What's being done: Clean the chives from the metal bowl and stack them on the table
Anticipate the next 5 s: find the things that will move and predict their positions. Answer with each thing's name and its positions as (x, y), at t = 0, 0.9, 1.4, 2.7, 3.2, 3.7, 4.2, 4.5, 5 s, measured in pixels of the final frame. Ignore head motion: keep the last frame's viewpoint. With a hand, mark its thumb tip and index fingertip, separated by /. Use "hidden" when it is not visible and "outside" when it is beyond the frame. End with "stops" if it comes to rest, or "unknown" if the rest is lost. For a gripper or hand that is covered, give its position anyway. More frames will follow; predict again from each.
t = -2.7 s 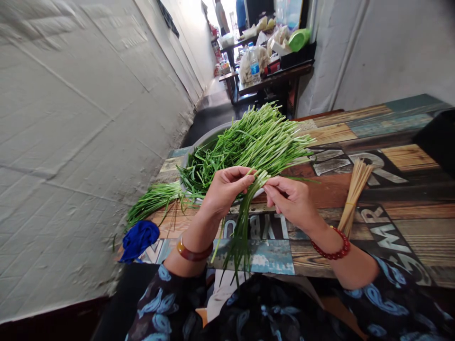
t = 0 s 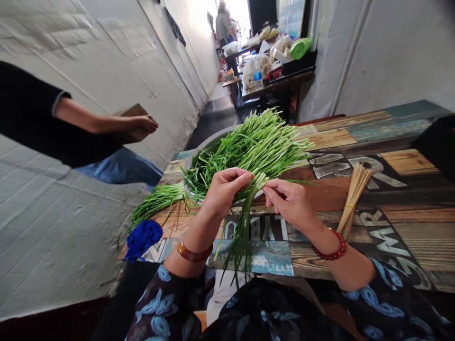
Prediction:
small bunch of green chives: (247, 208) (246, 209) (245, 210) (228, 212) stops
left hand: (255, 176)/(252, 180) (259, 181)/(253, 186) (263, 183)/(259, 194) (253, 181)/(252, 194) (247, 180)/(254, 188) (244, 178)/(252, 184) (247, 180)/(253, 186) (247, 180)/(253, 186) (244, 183)/(251, 191)
right hand: (264, 188)/(260, 193) (264, 188)/(261, 195) (262, 190)/(261, 197) (265, 192)/(252, 186) stops

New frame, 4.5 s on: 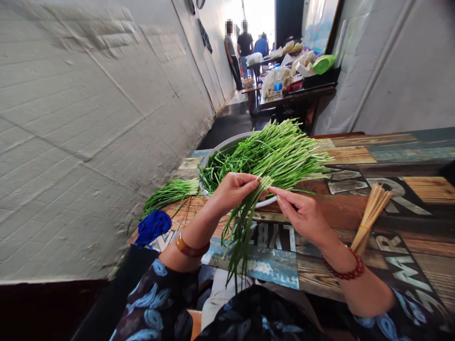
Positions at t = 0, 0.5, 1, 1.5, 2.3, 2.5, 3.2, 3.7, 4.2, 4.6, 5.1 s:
small bunch of green chives: (245, 209) (243, 211) (244, 211) (245, 211) (236, 211) (239, 213) (246, 198) (259, 203) (262, 194) (254, 200) (257, 197)
left hand: (265, 184)/(269, 190) (263, 186)/(267, 195) (263, 186)/(268, 195) (263, 190)/(266, 202) (267, 188)/(257, 204) (273, 191)/(261, 206) (260, 196)/(260, 199) (268, 198)/(267, 204) (274, 189)/(263, 200) (267, 185)/(269, 188) (266, 168)/(267, 169)
right hand: (278, 199)/(266, 190) (277, 200)/(265, 192) (277, 200)/(265, 192) (276, 200)/(266, 197) (273, 200)/(268, 204) (274, 199)/(270, 206) (271, 202)/(266, 204) (276, 205)/(272, 208) (276, 195)/(275, 204) stops

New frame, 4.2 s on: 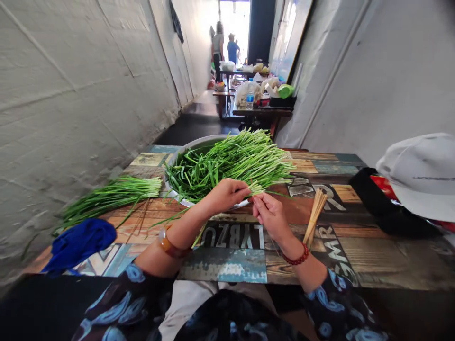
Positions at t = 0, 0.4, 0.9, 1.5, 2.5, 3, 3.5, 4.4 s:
small bunch of green chives: (240, 197) (232, 203) (235, 200) (235, 201) (241, 200) (243, 201) (245, 203) (242, 204)
left hand: (253, 191)/(241, 203) (247, 188)/(247, 191) (242, 172)/(242, 174) (243, 169)/(243, 170) (252, 181)/(255, 183) (258, 183)/(259, 185) stops
right hand: (253, 198)/(250, 206) (256, 202)/(248, 208) (258, 202)/(251, 207) (257, 201)/(251, 207) (260, 200)/(255, 206) (262, 200)/(254, 195) stops

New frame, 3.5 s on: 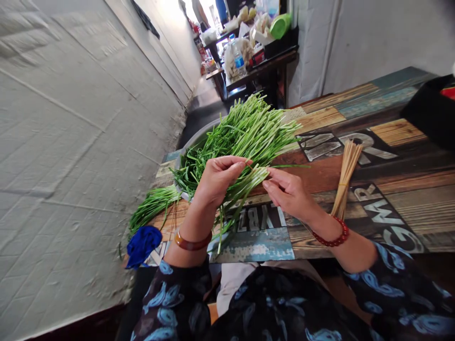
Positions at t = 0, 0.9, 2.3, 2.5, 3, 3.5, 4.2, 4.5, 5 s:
left hand: (248, 164)/(252, 165) (245, 163)/(250, 165) (248, 165)/(251, 171) (250, 170)/(248, 180) (255, 171)/(253, 180) (244, 156)/(248, 159) (246, 156)/(249, 155) (246, 150)/(247, 155) (248, 160)/(253, 159)
right hand: (261, 183)/(251, 178) (261, 183)/(250, 180) (261, 183)/(251, 180) (260, 183)/(253, 184) (259, 182)/(260, 190) (259, 181)/(260, 192) (259, 178)/(261, 189) (260, 178)/(260, 189) (262, 175)/(263, 187)

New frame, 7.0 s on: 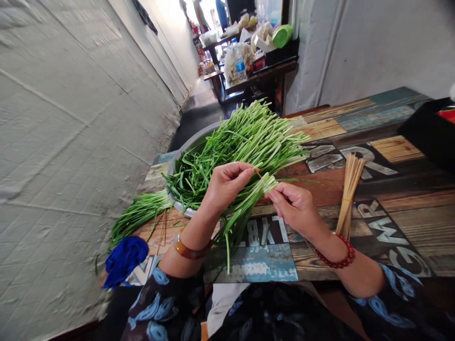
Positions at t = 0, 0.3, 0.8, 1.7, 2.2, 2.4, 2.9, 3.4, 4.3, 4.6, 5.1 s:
small bunch of green chives: (248, 200) (247, 200) (248, 200) (244, 210) (243, 206) (244, 203) stops
left hand: (256, 171)/(259, 175) (256, 171)/(258, 175) (257, 172)/(259, 175) (271, 185)/(264, 195) (259, 177)/(257, 179) (247, 165)/(249, 165) (251, 164)/(248, 164) (256, 168)/(256, 168) (256, 171)/(256, 175) stops

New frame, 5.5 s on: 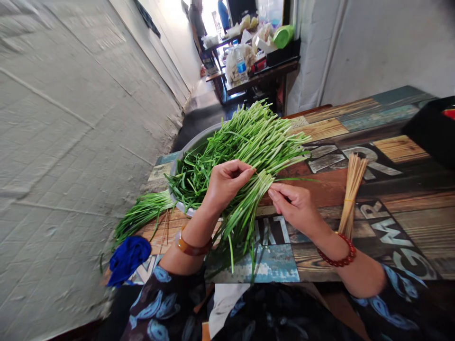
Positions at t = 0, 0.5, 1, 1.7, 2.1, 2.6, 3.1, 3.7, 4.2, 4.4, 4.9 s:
left hand: (255, 171)/(254, 177) (258, 174)/(256, 180) (256, 172)/(254, 178) (253, 167)/(258, 168) (274, 170)/(278, 168) (252, 161)/(252, 161) (254, 171)/(254, 175) stops

